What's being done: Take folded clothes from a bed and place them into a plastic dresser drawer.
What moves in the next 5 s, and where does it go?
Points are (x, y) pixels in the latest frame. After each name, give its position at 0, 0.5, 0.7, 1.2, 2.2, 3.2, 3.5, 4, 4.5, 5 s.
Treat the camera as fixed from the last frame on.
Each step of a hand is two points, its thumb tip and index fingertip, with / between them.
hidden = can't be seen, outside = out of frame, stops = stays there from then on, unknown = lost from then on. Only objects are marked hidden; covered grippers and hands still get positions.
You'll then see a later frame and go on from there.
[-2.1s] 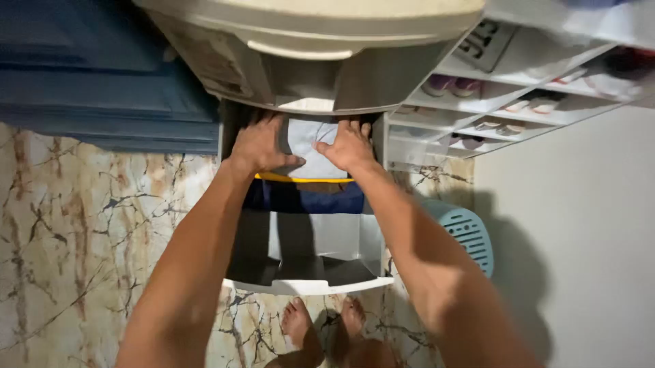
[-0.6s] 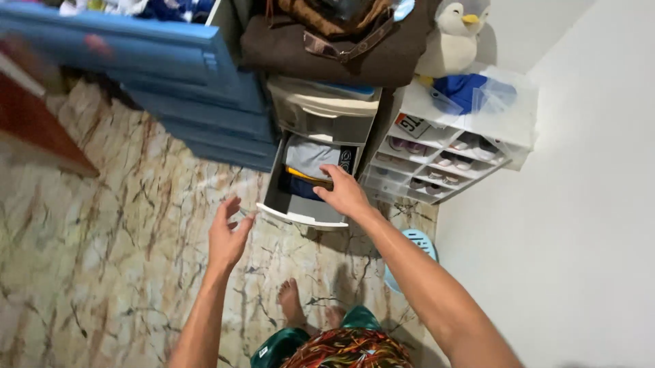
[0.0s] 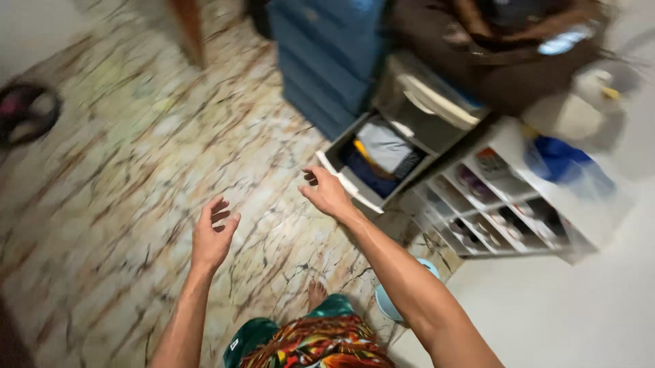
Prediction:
left hand: (238, 216)/(222, 197) outside outside outside outside outside unknown
right hand: (301, 189)/(306, 171) (200, 306)/(199, 282) (161, 360)/(160, 334) outside outside outside outside outside outside outside

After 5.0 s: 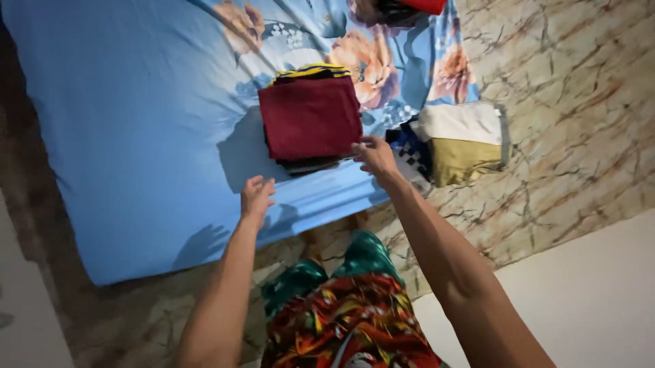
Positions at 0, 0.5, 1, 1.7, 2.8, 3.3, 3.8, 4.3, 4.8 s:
folded maroon garment: (310, 118) (310, 118) (310, 118) (307, 117) (375, 153) (444, 205) (538, 260) (644, 293) outside
left hand: (272, 179)/(261, 175) (282, 143)/(268, 155) (282, 143)/(267, 150) (283, 135)/(267, 143) (289, 157)/(306, 134) (390, 176)/(400, 172) (502, 244)/(506, 210) (623, 269)/(631, 245) outside
right hand: (356, 143)/(357, 138) (343, 157)/(346, 155) (347, 151)/(350, 150) (351, 154)/(350, 155) (434, 173)/(431, 154) (503, 244)/(500, 223) (632, 334)/(609, 297) outside outside

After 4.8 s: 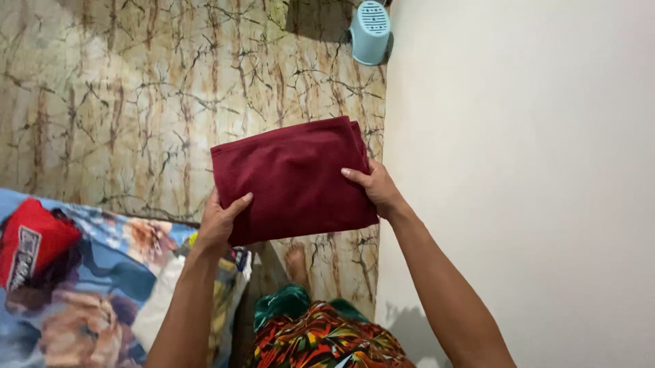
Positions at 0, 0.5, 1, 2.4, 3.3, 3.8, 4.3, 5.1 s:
folded maroon garment: (294, 181) (306, 118) (305, 69) outside outside outside outside outside
left hand: (250, 195)/(243, 175) (266, 117)/(261, 102) (271, 63)/(263, 49) outside outside outside outside outside
right hand: (345, 170)/(344, 162) (361, 99)/(355, 106) (355, 50)/(351, 51) outside outside outside outside outside

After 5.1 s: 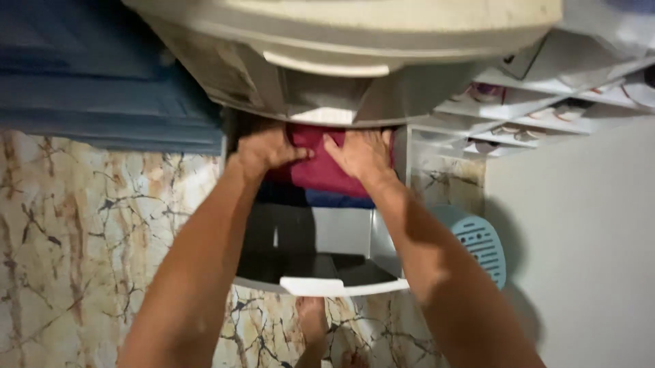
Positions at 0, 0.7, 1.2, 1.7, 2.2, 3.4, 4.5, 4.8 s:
left hand: (314, 158)/(297, 106) (297, 185)/(264, 113) (254, 263)/(208, 192) outside outside outside outside outside
right hand: (324, 137)/(353, 123) (322, 160)/(337, 110) (321, 237)/(333, 174) outside outside outside outside outside

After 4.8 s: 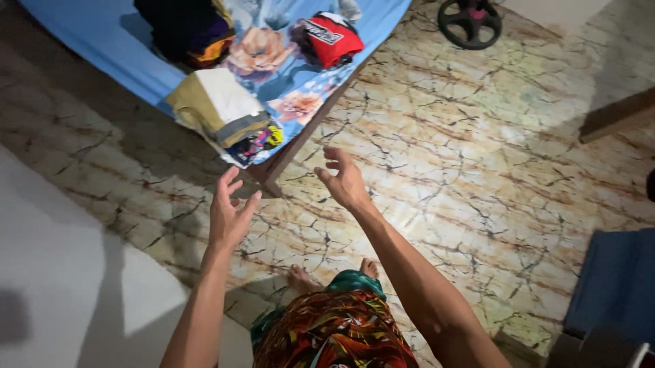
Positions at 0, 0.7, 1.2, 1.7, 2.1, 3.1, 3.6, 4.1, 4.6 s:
folded black garment: (179, 20) (179, 20) (179, 20) (179, 20) (179, 20) (179, 20) (214, 2) (221, 9) (228, 17)
left hand: (258, 195)/(236, 167) (174, 139)/(153, 114) (118, 90)/(103, 71) (83, 32)/(79, 19) (114, 14)/(111, 0) outside outside outside outside/(184, 6)
right hand: (316, 169)/(326, 149) (239, 128)/(248, 113) (187, 77)/(200, 65) (162, 27)/(178, 20) (175, 16)/(188, 10) outside outside/(208, 3) (199, 12)/(212, 17) (205, 19)/(214, 31)

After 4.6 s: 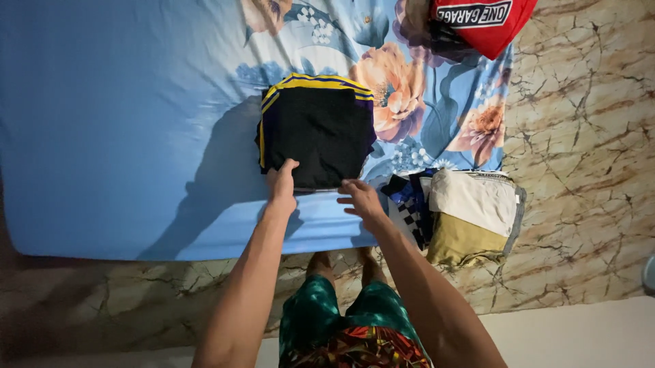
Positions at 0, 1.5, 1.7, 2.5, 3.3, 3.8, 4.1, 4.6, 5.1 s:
folded black garment: (318, 136) (418, 242) (463, 262) outside outside outside outside outside outside
left hand: (294, 164)/(277, 168) (336, 248)/(336, 248) (371, 242)/(375, 248) outside outside outside outside outside outside
right hand: (344, 183)/(345, 180) (491, 269)/(486, 235) (538, 303)/(530, 270) outside outside outside outside outside outside

